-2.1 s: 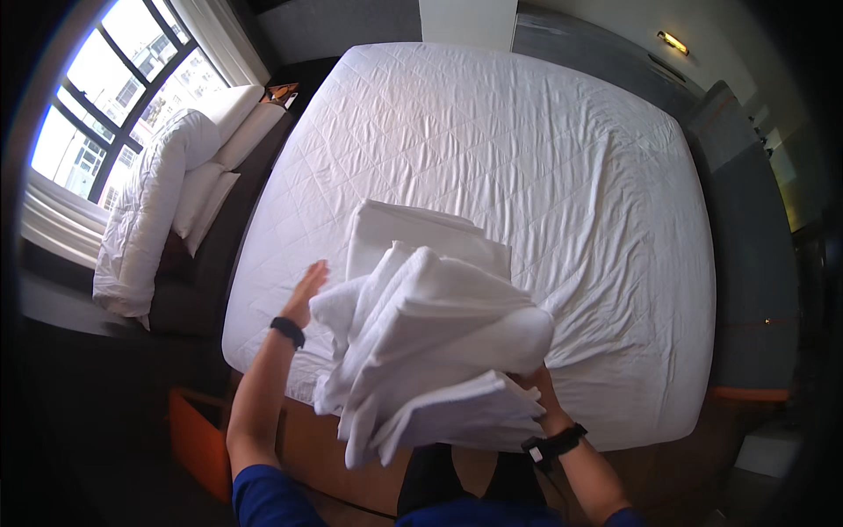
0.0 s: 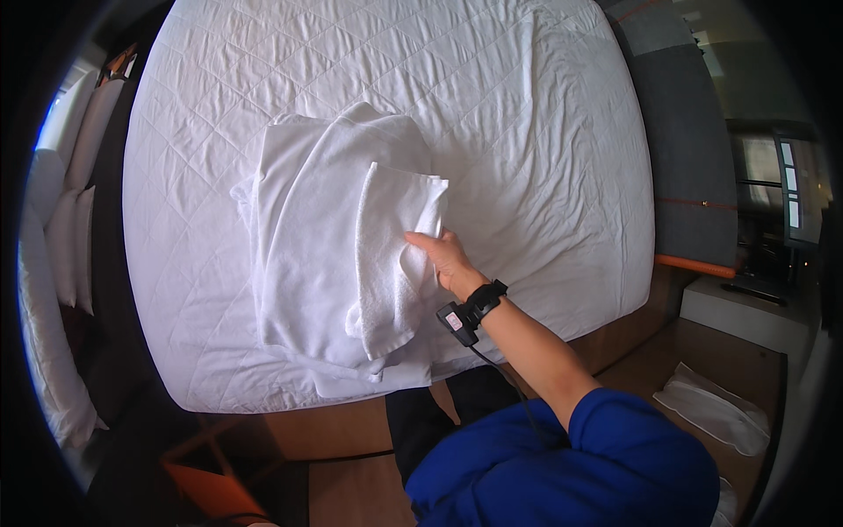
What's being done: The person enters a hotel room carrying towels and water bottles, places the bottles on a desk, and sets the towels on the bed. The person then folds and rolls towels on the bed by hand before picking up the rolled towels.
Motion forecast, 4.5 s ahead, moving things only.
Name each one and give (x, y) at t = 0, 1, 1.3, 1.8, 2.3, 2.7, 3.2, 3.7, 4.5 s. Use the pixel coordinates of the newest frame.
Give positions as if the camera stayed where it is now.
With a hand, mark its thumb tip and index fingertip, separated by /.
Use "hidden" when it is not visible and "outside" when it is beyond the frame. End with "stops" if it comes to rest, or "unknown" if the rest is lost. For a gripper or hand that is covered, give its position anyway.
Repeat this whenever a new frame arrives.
small white washcloth: (395, 257) (559, 165) stops
white hand towel: (323, 237) (335, 257) (342, 269) (562, 251) (597, 256) stops
folded white pillowcases: hidden (333, 264) (333, 264) (333, 264) (333, 264) (338, 238) (434, 222) (513, 285) (412, 350)
right hand: (412, 236)/(414, 229) (318, 264)/(291, 249) (388, 277)/(375, 266) (603, 283)/(598, 259) (611, 232)/(623, 215) unknown

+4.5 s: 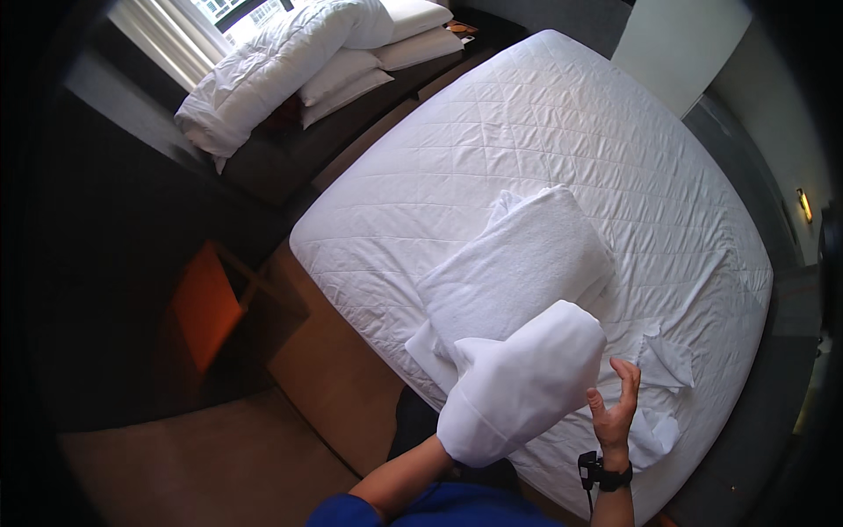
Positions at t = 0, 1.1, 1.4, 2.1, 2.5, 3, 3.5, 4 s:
folded white pillowcases: (523, 382) (208, 280) stops
white bath towel: (514, 270) (558, 299) (561, 293) (657, 309) stops
white bath towel: hidden (544, 223) (544, 223) (544, 293) (582, 304) (646, 391) stops
folded white sheet: (432, 353) (432, 353) (432, 353) (432, 353) (432, 353) (550, 290) (429, 220) (244, 51)
left hand: (519, 392)/(544, 393) (267, 341)/(276, 344) (460, 328)/(464, 335) (506, 361)/(501, 353) (492, 302)/(485, 288) (526, 318)/(519, 321) (420, 222)/(434, 222) (192, 67)/(174, 79)
right hand: (595, 402)/(615, 376) (484, 346)/(515, 344) (516, 343)/(534, 323) (519, 370)/(553, 363) (612, 384)/(626, 372) (527, 428)/(534, 432) (491, 280)/(482, 273) (320, 139)/(337, 130)

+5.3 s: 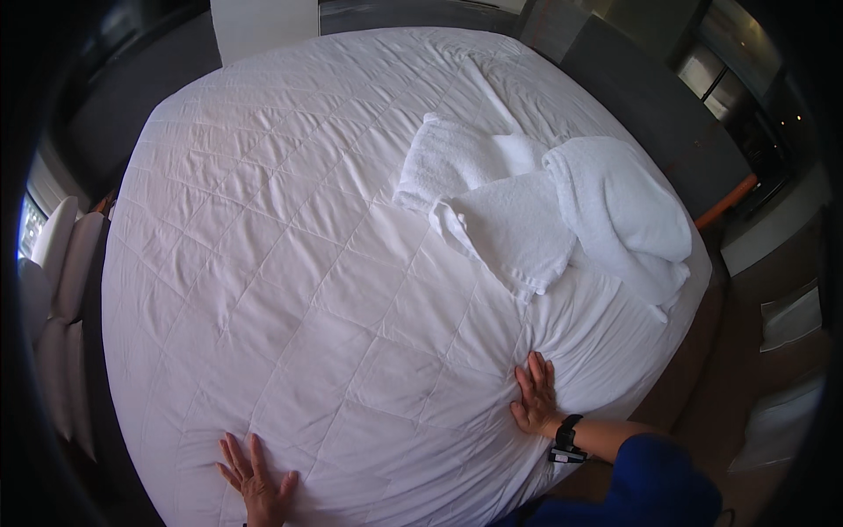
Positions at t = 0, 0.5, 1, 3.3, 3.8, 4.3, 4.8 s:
white bath towel: (461, 162) (461, 162) (454, 163) (362, 432) (342, 470) (332, 482) (272, 468)
left hand: (288, 471)/(247, 437) (298, 489)/(264, 463) (303, 506)/(264, 479) outside/(178, 514) outside (161, 512)/(166, 506) (72, 433)/(75, 428)
right hand: (507, 401)/(512, 366) (507, 400)/(509, 361) (473, 215)/(465, 181) (619, 254)/(601, 252) (704, 256)/(682, 257) (683, 282)/(707, 268) (553, 258)/(536, 238)

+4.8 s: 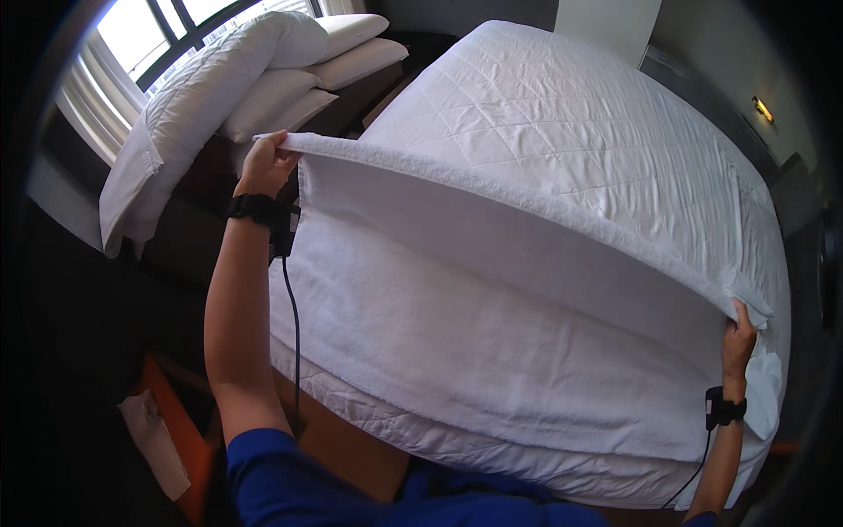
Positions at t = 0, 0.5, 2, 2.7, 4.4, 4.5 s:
white bath towel: (507, 303) (516, 341) (632, 275) (599, 356) (641, 348) (605, 280)
left hand: (280, 134)/(285, 135) (256, 292)/(264, 290) (569, 244)/(548, 240) (521, 422)/(577, 407) (602, 428)/(610, 421) (567, 391)/(587, 399)
right hand: (729, 328)/(730, 309) (660, 427)/(653, 412) (680, 415)/(687, 392) (695, 460)/(695, 460) unknown

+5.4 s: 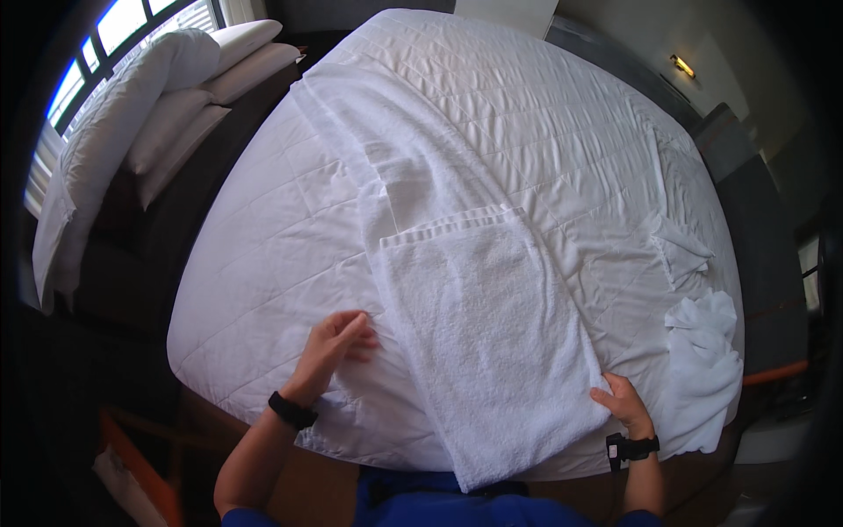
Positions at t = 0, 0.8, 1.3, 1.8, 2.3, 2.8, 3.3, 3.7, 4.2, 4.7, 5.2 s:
white bath towel: (454, 277) (431, 293) (434, 312) (438, 309) (438, 302) (437, 295) (422, 283) (382, 269) (394, 227) (397, 195) (397, 195)
left hand: (363, 314)/(365, 314) (491, 408)/(505, 363) (481, 481)/(493, 429) (518, 481)/(493, 416) (504, 450)/(478, 397) (496, 418)/(472, 374) (414, 291)/(413, 268) (332, 329)/(370, 333) (415, 297)/(393, 230) (395, 276)/(384, 182) (367, 276)/(360, 182)
right hand: (591, 391)/(586, 384) (568, 442)/(589, 407) (562, 416)/(547, 392) (540, 442)/(534, 427) (523, 412)/(502, 395) (508, 377)/(472, 344) (489, 329)/(459, 273) (483, 347)/(426, 302) (457, 303)/(436, 240) (446, 292)/(445, 232) (576, 393)/(591, 367)

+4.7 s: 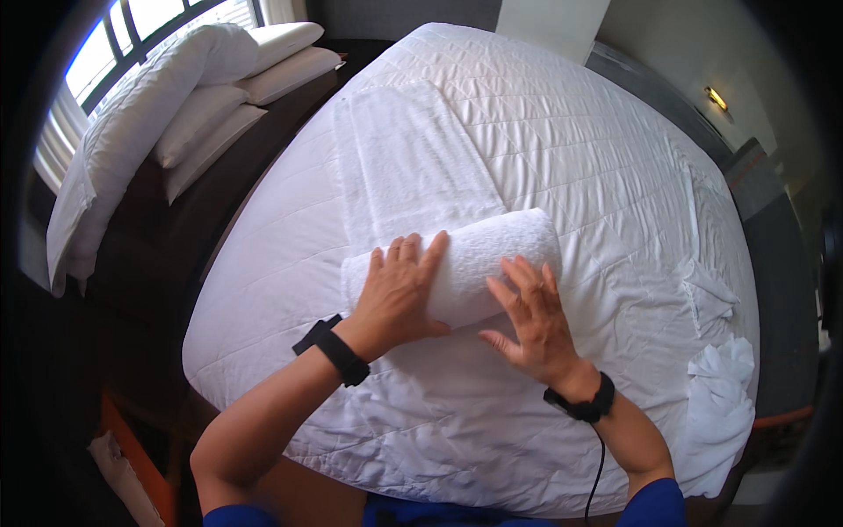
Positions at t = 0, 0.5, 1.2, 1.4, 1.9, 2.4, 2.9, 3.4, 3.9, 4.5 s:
white bath towel: (441, 250) (440, 246) (430, 239) (426, 239) (432, 232) (431, 232) (437, 284) (425, 221) (410, 167) (390, 121)
left hand: (434, 330)/(429, 236) (405, 327)/(404, 235) (442, 335)/(437, 248) (435, 333)/(428, 248) (442, 347)/(437, 264) (441, 309)/(438, 244) (455, 351)/(444, 288) (420, 287)/(422, 223) (402, 218)/(424, 166) (404, 151)/(381, 106)
right hand: (482, 350)/(488, 296) (591, 440)/(609, 415) (579, 437)/(599, 418) (574, 433)/(593, 415) (535, 401)/(569, 363) (498, 273)/(506, 275) (516, 311)/(527, 332) (461, 253)/(498, 213) (440, 223)/(437, 169) (423, 146)/(411, 117)

